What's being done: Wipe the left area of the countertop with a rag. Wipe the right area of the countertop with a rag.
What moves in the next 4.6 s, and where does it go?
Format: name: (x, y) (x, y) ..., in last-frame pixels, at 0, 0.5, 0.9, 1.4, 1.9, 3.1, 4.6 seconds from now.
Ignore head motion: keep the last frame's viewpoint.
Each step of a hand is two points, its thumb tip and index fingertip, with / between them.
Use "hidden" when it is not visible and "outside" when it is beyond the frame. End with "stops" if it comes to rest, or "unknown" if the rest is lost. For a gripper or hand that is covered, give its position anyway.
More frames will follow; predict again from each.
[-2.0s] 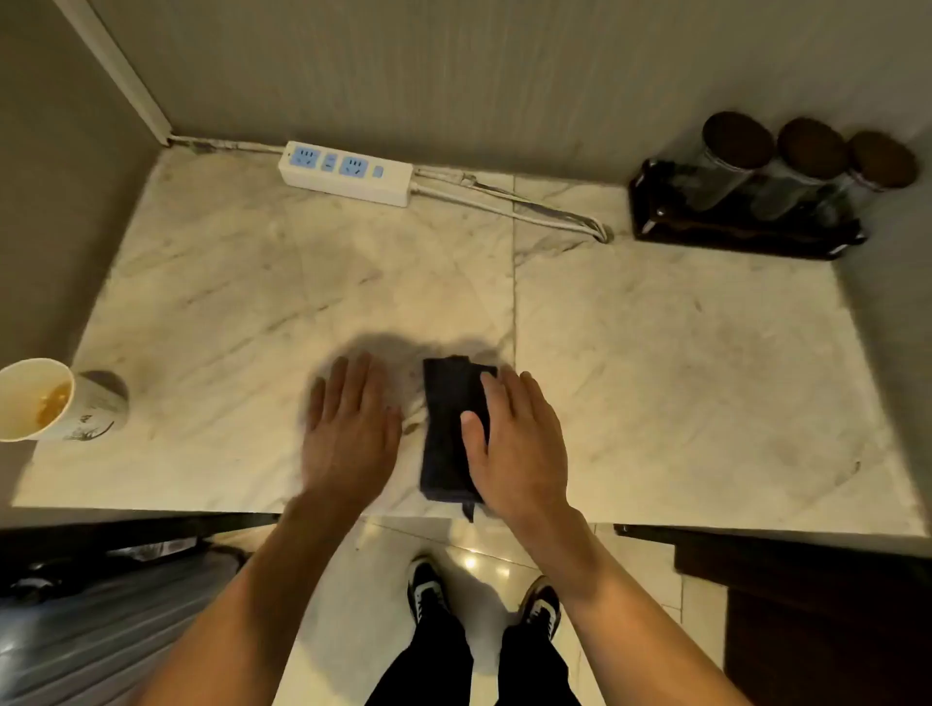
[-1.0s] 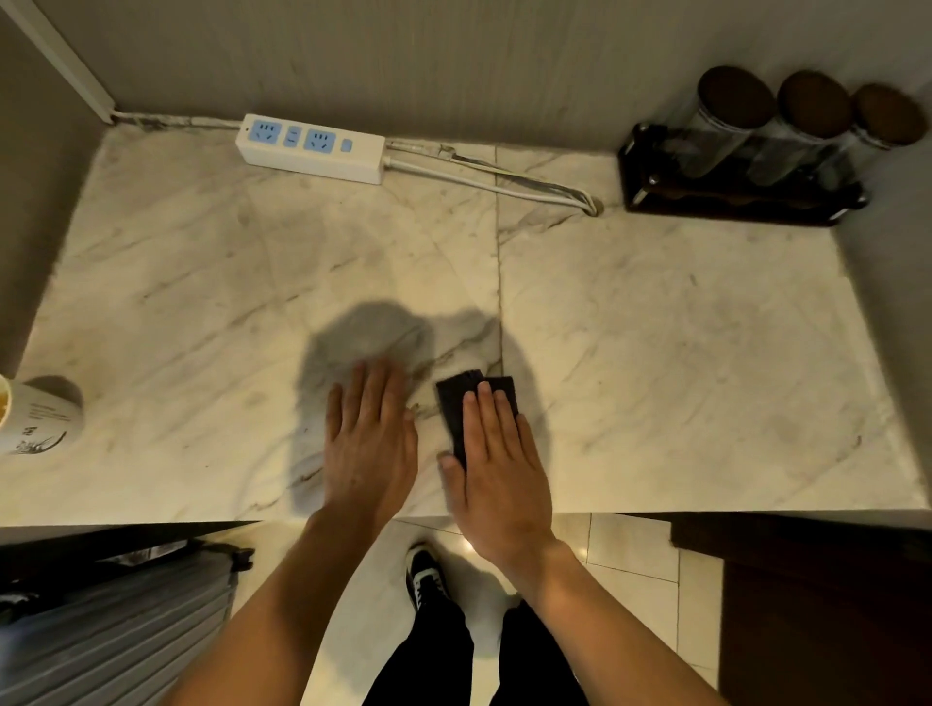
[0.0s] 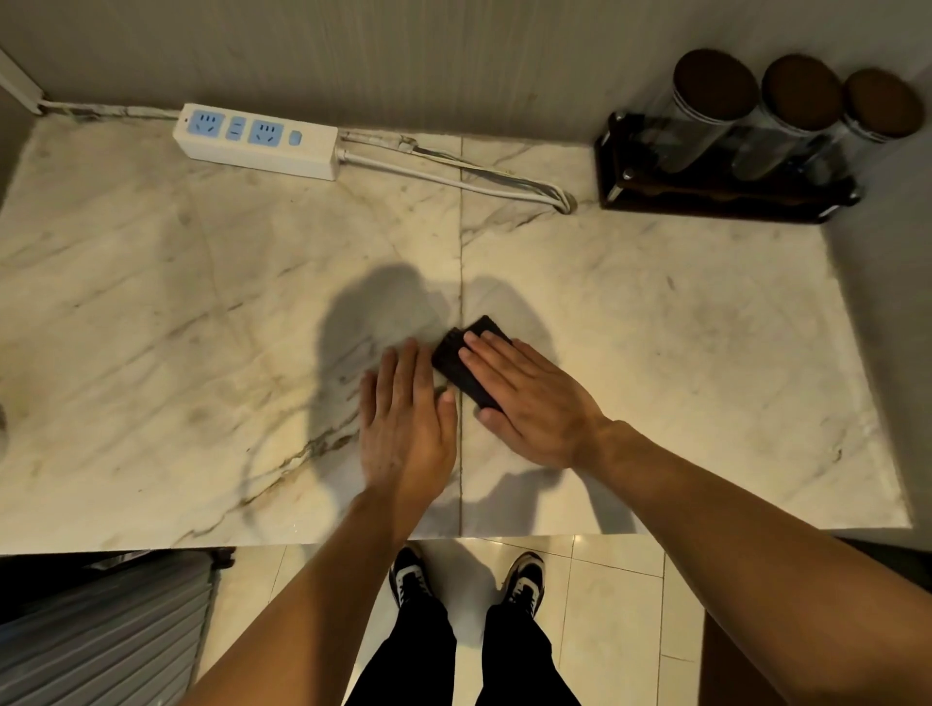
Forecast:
dark folded rag: (473, 362) (479, 298) (483, 245) (529, 228) (558, 284) (565, 435) (567, 301)
left hand: (443, 387)/(418, 347) (449, 386)/(421, 341) (448, 387)/(422, 342) (447, 390)/(423, 345) (449, 389)/(422, 341) (478, 383)/(455, 338) (491, 381)/(464, 344)
right hand: (480, 405)/(468, 347) (482, 335)/(476, 280) (479, 277)/(484, 224) (494, 248)/(531, 213) (521, 308)/(565, 276) (545, 476)/(565, 417) (579, 340)/(566, 288)

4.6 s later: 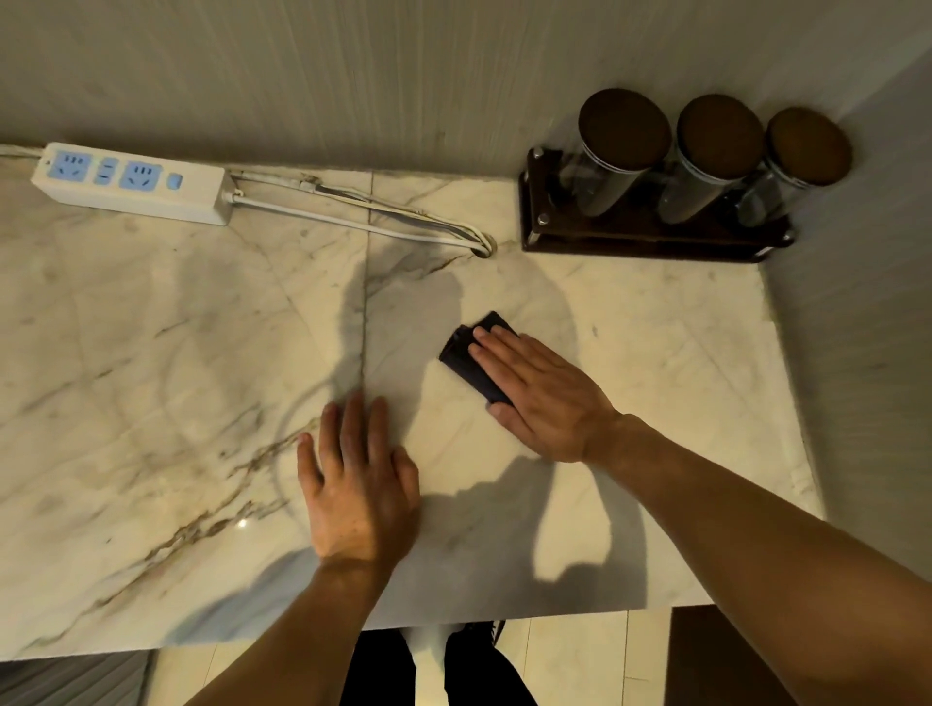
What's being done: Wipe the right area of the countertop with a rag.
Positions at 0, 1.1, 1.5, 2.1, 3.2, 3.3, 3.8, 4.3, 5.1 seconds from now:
dark folded rag: (481, 357) (556, 310) (572, 387) (578, 472) (570, 445) (568, 433) (568, 335) (602, 289) (669, 379)
left hand: (391, 449)/(366, 406) (396, 453)/(370, 406) (399, 451)/(373, 406) (419, 460)/(404, 412) (503, 462)/(475, 415) stops
right hand: (492, 400)/(480, 342) (521, 334)/(565, 300) (531, 413)/(584, 381) (533, 498)/(585, 457) (579, 492)/(572, 428) (578, 478)/(569, 415) (567, 374)/(568, 319) (579, 306)/(605, 263) (633, 401)/(680, 377)

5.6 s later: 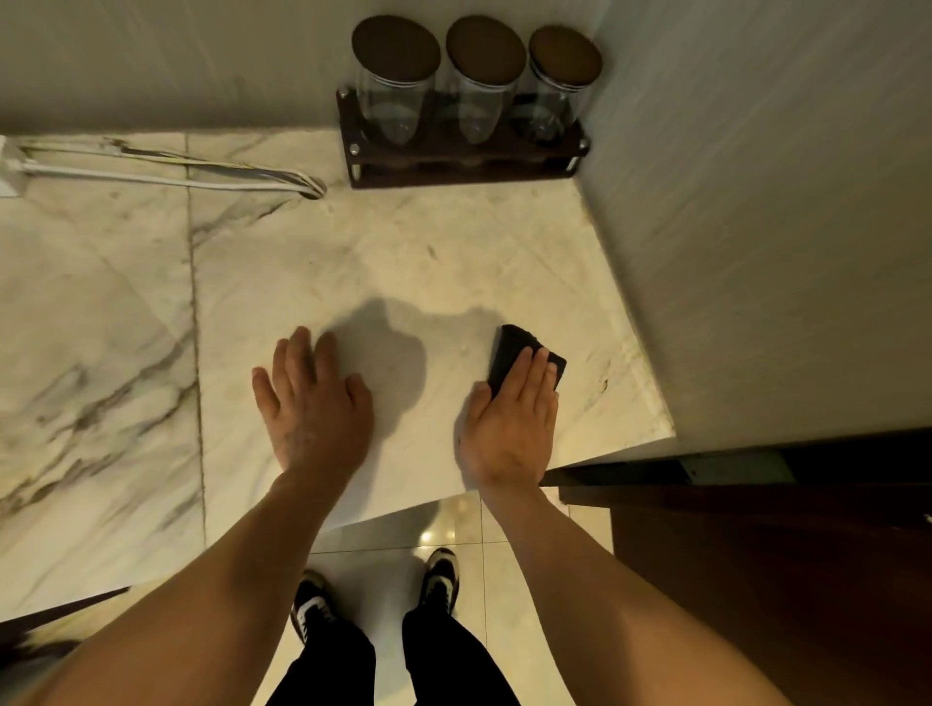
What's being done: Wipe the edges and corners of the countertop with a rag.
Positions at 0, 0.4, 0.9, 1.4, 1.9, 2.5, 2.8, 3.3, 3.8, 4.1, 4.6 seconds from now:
dark folded rag: (521, 362) (508, 384) (505, 356) (491, 261) (503, 207) (535, 199) (552, 202) (569, 233) (596, 299) (613, 347) (644, 418)
left hand: (348, 378)/(321, 343) (436, 364)/(409, 323) (444, 362)/(415, 329) (444, 360)/(416, 332) (444, 358)/(417, 331) (445, 358)/(416, 332) (444, 360)/(415, 331) (443, 361)/(414, 331) (447, 365)/(417, 327) (446, 363)/(417, 326) (448, 375)/(436, 336)
right hand: (488, 384)/(532, 351) (499, 419)/(510, 365) (518, 391)/(503, 338) (501, 294)/(491, 247) (499, 228)/(507, 187) (518, 212)/(542, 182) (529, 221)/(561, 195) (544, 251)/(583, 228) (567, 317)/(611, 294) (584, 365)/(633, 342) (626, 437)/(660, 414)

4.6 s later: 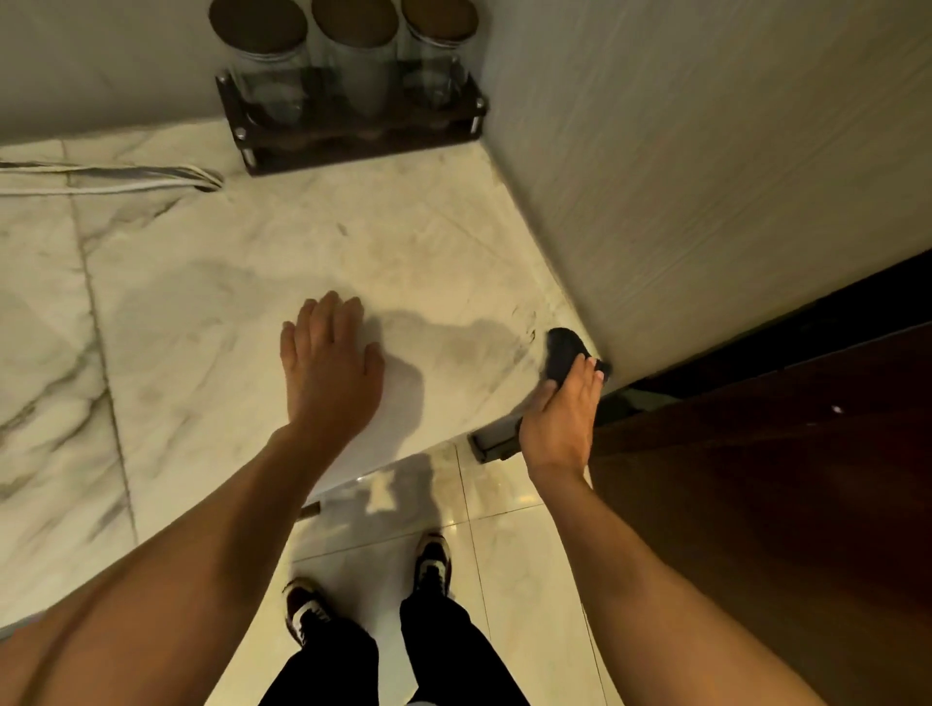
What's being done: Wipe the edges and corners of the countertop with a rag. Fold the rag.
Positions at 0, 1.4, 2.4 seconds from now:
dark folded rag: (571, 361) (92, 542) (15, 498)
left hand: (369, 346)/(353, 310) outside/(1, 554) outside
right hand: (555, 381)/(586, 355) (160, 515)/(159, 500) (37, 418)/(29, 397)

